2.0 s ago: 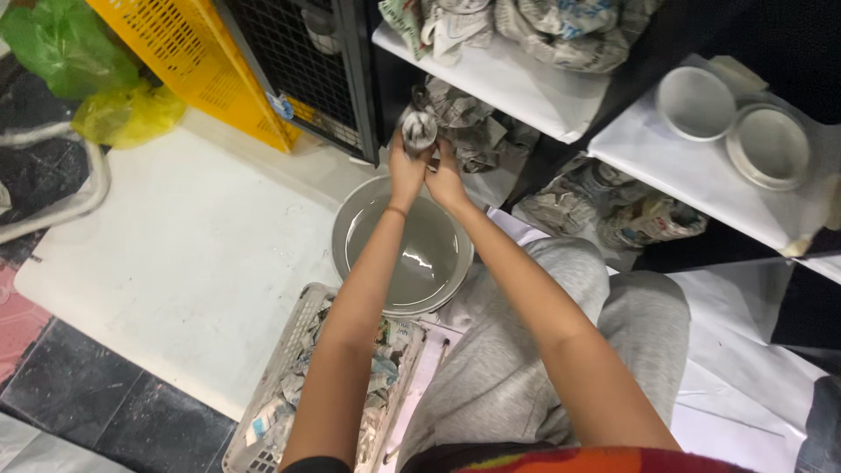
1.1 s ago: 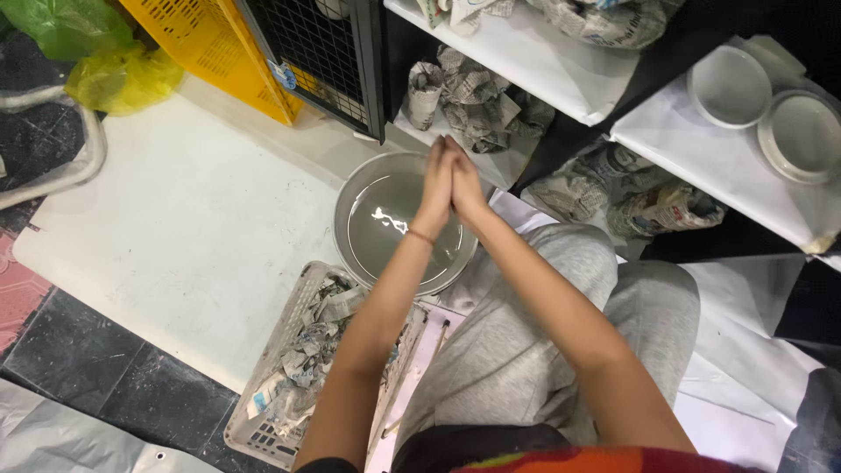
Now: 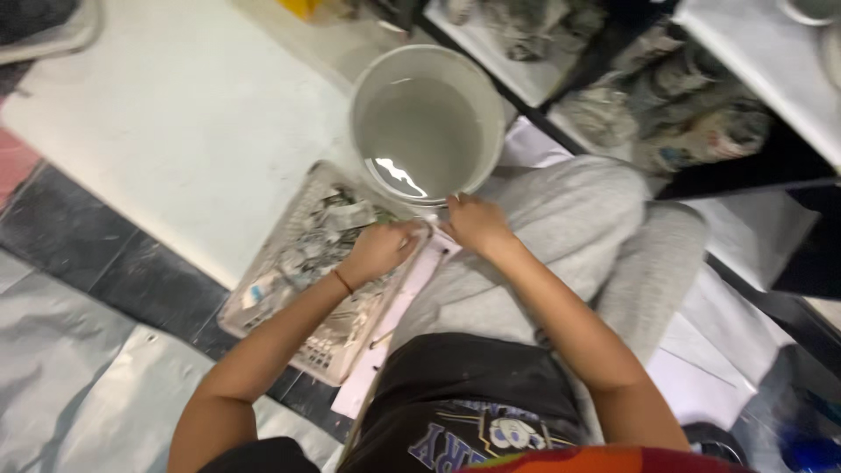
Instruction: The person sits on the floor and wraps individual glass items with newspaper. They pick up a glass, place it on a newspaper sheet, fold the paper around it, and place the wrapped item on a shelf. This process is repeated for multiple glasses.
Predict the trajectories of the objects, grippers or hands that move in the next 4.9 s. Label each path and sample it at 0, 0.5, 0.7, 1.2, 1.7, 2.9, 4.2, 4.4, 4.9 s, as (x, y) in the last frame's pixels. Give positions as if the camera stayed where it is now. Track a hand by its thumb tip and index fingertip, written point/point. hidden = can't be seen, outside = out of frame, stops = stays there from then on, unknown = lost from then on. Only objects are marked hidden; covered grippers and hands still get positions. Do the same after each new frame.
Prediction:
pile of crumpled newspaper scraps: (322, 250) (328, 256) (323, 258) (312, 256) (322, 256) (308, 266) (309, 262) (315, 259) (328, 247)
left hand: (416, 243)/(417, 220) (332, 307)/(325, 286) (326, 310)/(288, 300) (323, 271)/(309, 256) (345, 306)/(323, 283) (290, 256)/(274, 235) (257, 298)/(250, 270) (270, 292)/(261, 267) (291, 301)/(278, 290)
right hand: (440, 222)/(449, 201) (385, 257)/(382, 239) (387, 265)/(386, 248) (352, 278)/(345, 261) (357, 272)/(352, 257) (370, 235)/(356, 231) (358, 262)/(340, 214) (362, 260)/(347, 226) (366, 257)/(359, 239)

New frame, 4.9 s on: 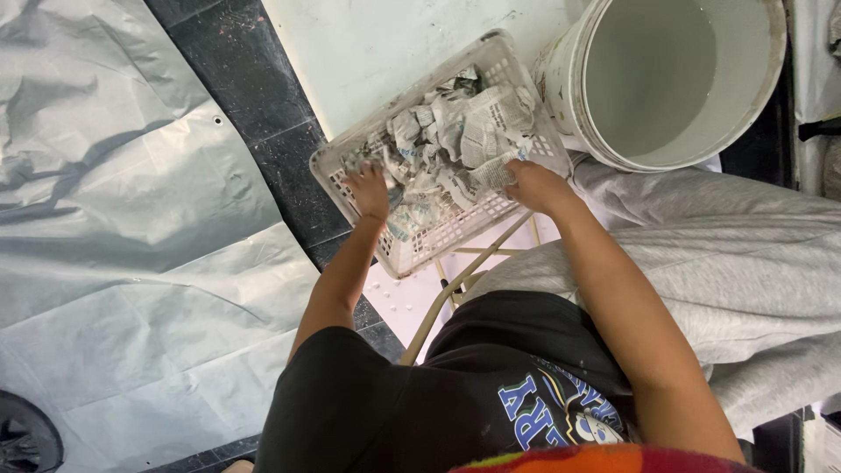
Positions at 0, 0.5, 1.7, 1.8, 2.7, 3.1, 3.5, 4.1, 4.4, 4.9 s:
left hand: (378, 179)/(372, 161) (400, 175)/(379, 148) (401, 197)/(387, 194) (406, 199)/(389, 197) (436, 204)/(427, 193) (403, 201)/(379, 176) (431, 171)/(422, 156) (391, 179)/(376, 171) (423, 133)/(401, 130) (435, 191)/(438, 167)
right hand: (508, 193)/(509, 169) (511, 191)/(510, 171) (505, 191)/(505, 171) (505, 190)/(505, 171) (504, 188)/(503, 169) (504, 188)/(502, 167) (505, 190)/(505, 171) (504, 188)/(502, 173) (515, 170)/(519, 143) (522, 183)/(522, 164)

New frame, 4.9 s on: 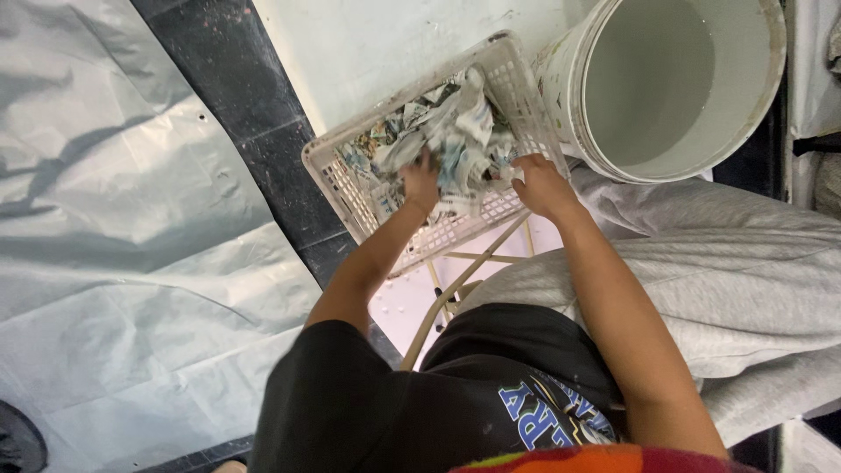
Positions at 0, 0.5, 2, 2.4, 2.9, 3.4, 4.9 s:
pile of crumpled newspaper scraps: (434, 145) (437, 155) (435, 156) (424, 161) (417, 161) (417, 161) (429, 170)
torn newspaper piece with small print: hidden hidden (543, 197) (548, 214) (558, 211) (557, 211) (569, 212)
newspaper sheet with blue logo: hidden hidden hidden (495, 142) (491, 143) (489, 150) (480, 125)
left hand: (428, 190)/(431, 166) (391, 162)/(392, 164) (490, 175)/(506, 141) (444, 193)/(432, 184) (481, 164)/(504, 150) (465, 147)/(482, 127) (488, 140)/(501, 120)
right hand: (516, 184)/(516, 164) (516, 187)/(512, 169) (581, 177)/(580, 173) (587, 185)/(586, 182) (601, 192)/(600, 190) (599, 193)/(600, 187) (612, 199)/(604, 181)

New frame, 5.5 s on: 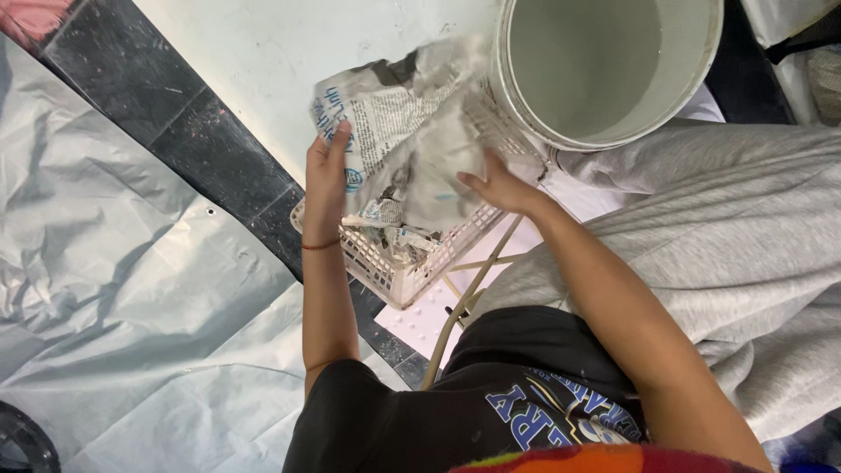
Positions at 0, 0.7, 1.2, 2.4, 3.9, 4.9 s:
pile of crumpled newspaper scraps: (394, 223) (394, 223) (394, 223) (432, 178) (446, 207) (446, 207)
newspaper sheet with blue logo: (381, 116) (471, 115) (426, 205) (382, 226) (382, 226) hidden
newspaper sheet with blue headline: hidden hidden hidden (444, 133) (467, 118) outside
left hand: (346, 126)/(363, 126) (397, 140)/(401, 114) (428, 172)/(424, 157) (407, 170)/(395, 141) (445, 169)/(444, 153) outside
right hand: (467, 174)/(483, 139) (519, 158)/(532, 139) (509, 171)/(523, 146) (505, 169)/(517, 141) (531, 151)/(540, 131) outside

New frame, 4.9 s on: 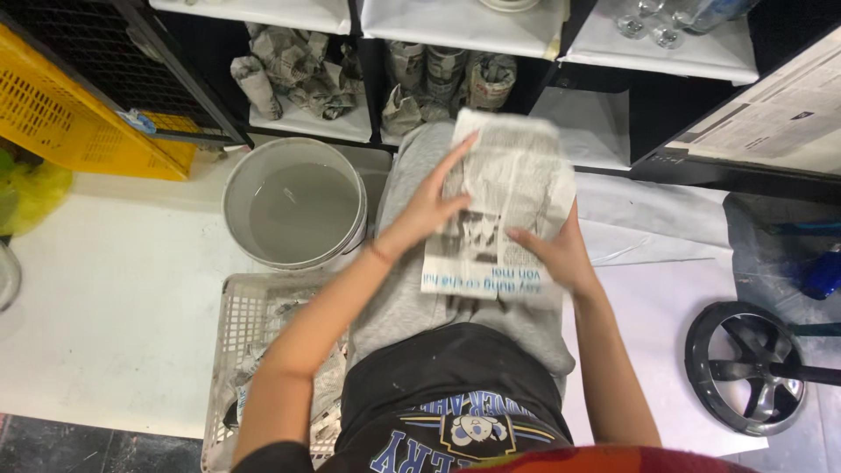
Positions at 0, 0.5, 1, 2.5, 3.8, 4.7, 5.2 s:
newspaper sheet with blue headline: (499, 204) (499, 171) (506, 177) (523, 266) (532, 230) stops
left hand: (472, 202)/(473, 140) (500, 3)/(494, 7) (506, 39)/(499, 33) (502, 268)/(513, 249) (537, 295)/(540, 259) (532, 273)/(535, 248) (532, 272)/(519, 211)
right hand: (510, 233)/(546, 177) (511, 205)/(557, 144) (516, 203)/(556, 160) (546, 266)/(544, 245) (546, 270)/(558, 266) (531, 208)/(530, 203) (532, 261)/(530, 239)

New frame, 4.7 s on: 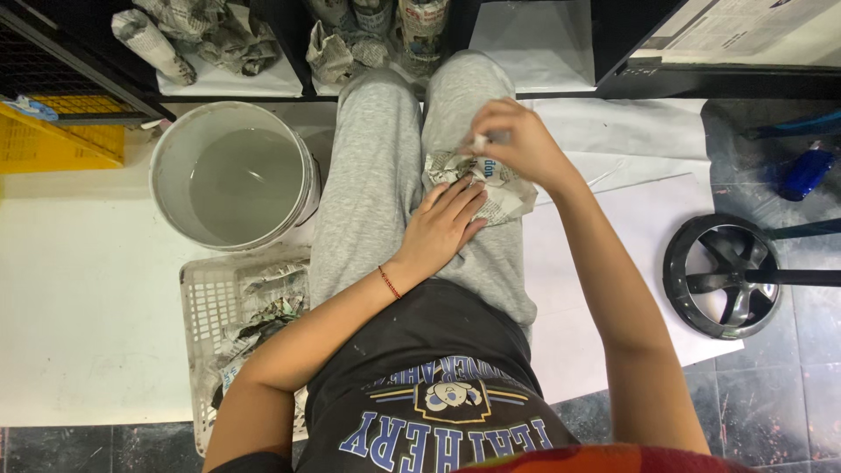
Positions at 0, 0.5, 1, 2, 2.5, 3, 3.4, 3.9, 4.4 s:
newspaper sheet with blue headline: (484, 184) (477, 182) (479, 178) (495, 183) (486, 181) (478, 181) (446, 182) stops
left hand: (484, 223)/(483, 194) (482, 222)/(457, 157) (477, 221)/(485, 178) (485, 218)/(489, 178) (483, 219)/(487, 180) (478, 221)/(479, 180) (427, 194)/(431, 159) (455, 217)/(437, 163) (439, 221)/(443, 173)
right hand: (474, 151)/(472, 146) (482, 210)/(476, 186) (489, 206)/(481, 195) (521, 194)/(545, 180) (525, 194)/(525, 189) (504, 197)/(502, 184) (471, 190)/(460, 181) (466, 186)/(457, 176) (472, 180)/(462, 176)

